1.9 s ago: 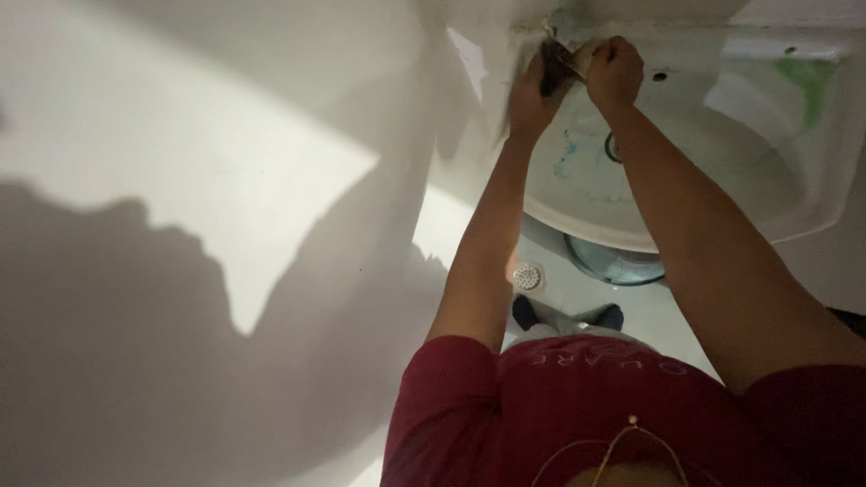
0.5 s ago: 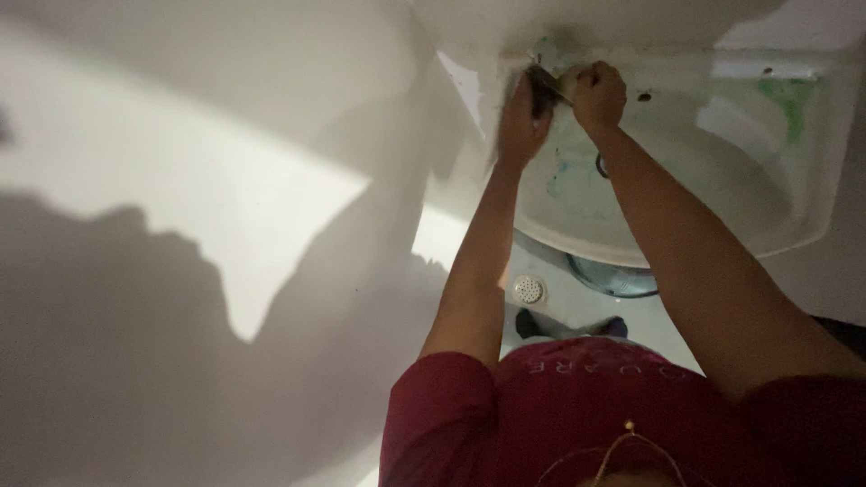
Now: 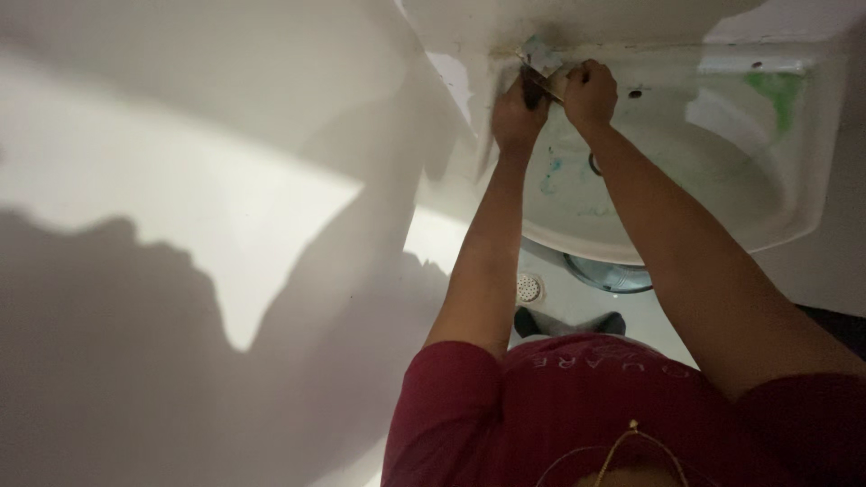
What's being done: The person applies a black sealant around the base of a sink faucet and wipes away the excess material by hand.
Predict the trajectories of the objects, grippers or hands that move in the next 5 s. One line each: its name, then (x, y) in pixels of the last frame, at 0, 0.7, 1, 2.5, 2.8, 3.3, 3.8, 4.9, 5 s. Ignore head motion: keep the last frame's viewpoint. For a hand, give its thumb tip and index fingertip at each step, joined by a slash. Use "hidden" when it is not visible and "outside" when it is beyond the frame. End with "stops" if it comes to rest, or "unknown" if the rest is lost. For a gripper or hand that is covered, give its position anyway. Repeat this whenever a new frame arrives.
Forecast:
left hand: (547, 96)/(530, 74) (540, 101)/(522, 77) (540, 97)/(524, 74) (542, 117)/(512, 77) (540, 101)/(525, 73) (540, 98)/(526, 70) (550, 95)/(530, 89) (545, 101)/(526, 80) (546, 103)/(526, 81)

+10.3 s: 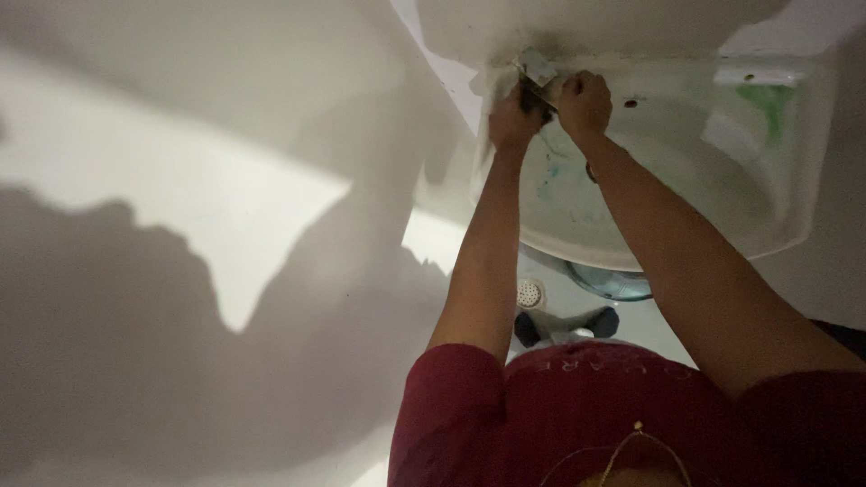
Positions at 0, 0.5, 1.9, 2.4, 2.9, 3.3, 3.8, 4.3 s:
left hand: (542, 99)/(525, 87) (554, 97)/(522, 86) (548, 105)/(526, 82) (560, 97)/(534, 86) (554, 107)/(531, 95) (540, 111)/(528, 86) (538, 108)/(529, 83) (546, 98)/(536, 85)

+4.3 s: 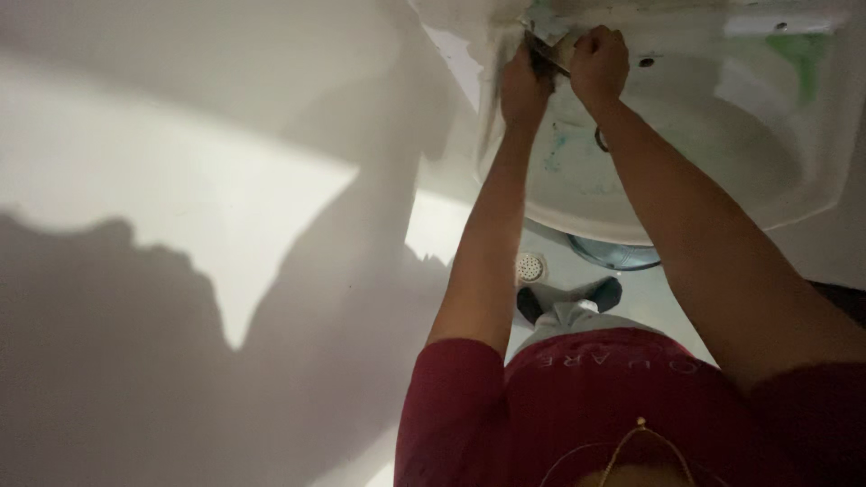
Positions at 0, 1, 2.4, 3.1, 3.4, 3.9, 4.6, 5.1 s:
left hand: (546, 61)/(535, 47) (561, 50)/(526, 36) (538, 80)/(525, 41) (540, 79)/(526, 45) (545, 74)/(523, 54) stops

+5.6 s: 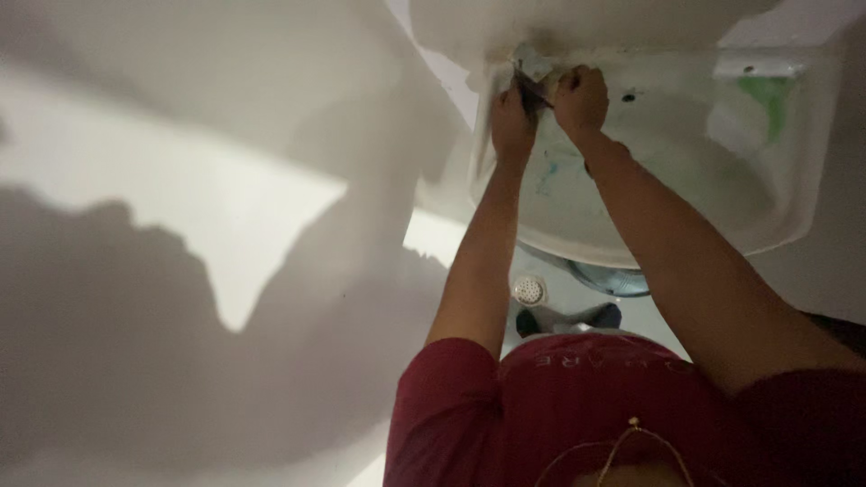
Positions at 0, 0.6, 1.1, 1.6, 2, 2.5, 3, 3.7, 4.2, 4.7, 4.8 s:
dark scrub pad: (528, 99) (522, 101) (526, 100) (539, 141) (555, 150) (567, 144) (573, 139) (588, 133) (581, 131) (568, 125) (582, 107)
left hand: (531, 104)/(518, 78) (525, 109)/(516, 76) (534, 106)/(514, 77) (537, 115)/(532, 109) (542, 116)/(542, 107) (528, 118)/(545, 109) (568, 134)/(566, 109) (565, 129)/(565, 114) (558, 124)/(559, 115) (560, 125)/(561, 114) (556, 126)/(550, 113)
right hand: (571, 65)/(578, 64) (565, 74)/(568, 81) (567, 72)/(568, 84) (582, 88)/(571, 103) (547, 131)/(545, 123) (573, 127)/(562, 125) (584, 126)/(579, 96) (576, 137)/(585, 119) (570, 154)/(579, 114) (562, 141)/(562, 108) (569, 120)/(567, 99)

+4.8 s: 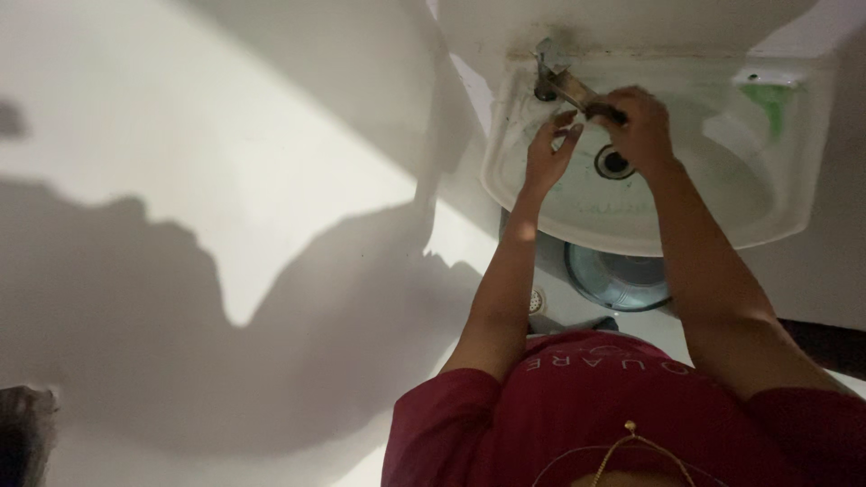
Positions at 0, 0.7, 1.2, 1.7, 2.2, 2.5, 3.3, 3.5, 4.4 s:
dark scrub pad: (605, 112) (591, 83) (592, 81) (588, 82) (592, 78) (616, 99) (617, 89) (621, 91) (592, 91)
left hand: (576, 131)/(571, 118) (574, 149)/(553, 96) (570, 153)/(554, 93) (577, 162)/(551, 94) (579, 162)/(552, 93) (579, 162)/(551, 93) (585, 163)/(552, 94) (587, 155)/(551, 91) (594, 145)/(548, 84)
right hand: (590, 125)/(590, 104) (581, 94)/(578, 78) (594, 92)/(589, 77) (598, 96)/(591, 80) (596, 87)/(604, 78) (611, 109)/(609, 94) (614, 96)/(612, 80) (613, 101)/(609, 87) (602, 91)/(597, 83)

